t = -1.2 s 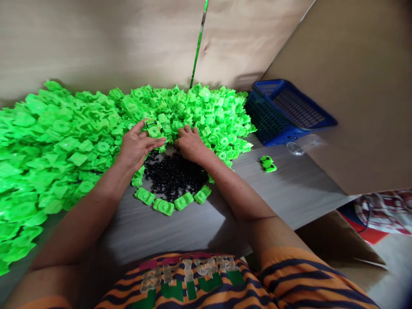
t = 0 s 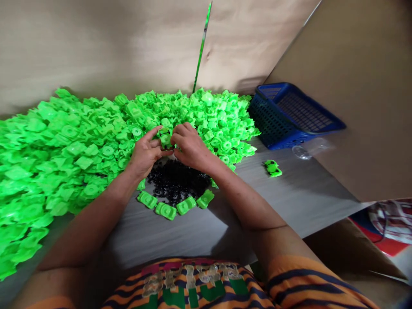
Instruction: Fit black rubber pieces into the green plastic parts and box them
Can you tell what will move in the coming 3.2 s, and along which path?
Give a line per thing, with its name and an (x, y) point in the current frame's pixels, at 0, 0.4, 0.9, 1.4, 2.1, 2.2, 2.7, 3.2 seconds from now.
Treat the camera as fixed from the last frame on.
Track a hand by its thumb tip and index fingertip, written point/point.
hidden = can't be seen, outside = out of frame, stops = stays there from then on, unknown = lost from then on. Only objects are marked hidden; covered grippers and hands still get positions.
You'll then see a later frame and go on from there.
left hand: (167, 151)/(165, 128) (169, 152)/(168, 128) (174, 148)/(169, 128) (171, 144)/(165, 126) (171, 143)/(163, 125) (172, 143)/(162, 124) (168, 142)/(161, 122) (167, 141)/(162, 125)
right hand: (175, 144)/(170, 147) (173, 143)/(169, 144) (172, 142)/(169, 144) (174, 144)/(170, 145) (168, 142)/(172, 144) (167, 142)/(171, 144) (162, 139)/(171, 144) (160, 139)/(170, 146)

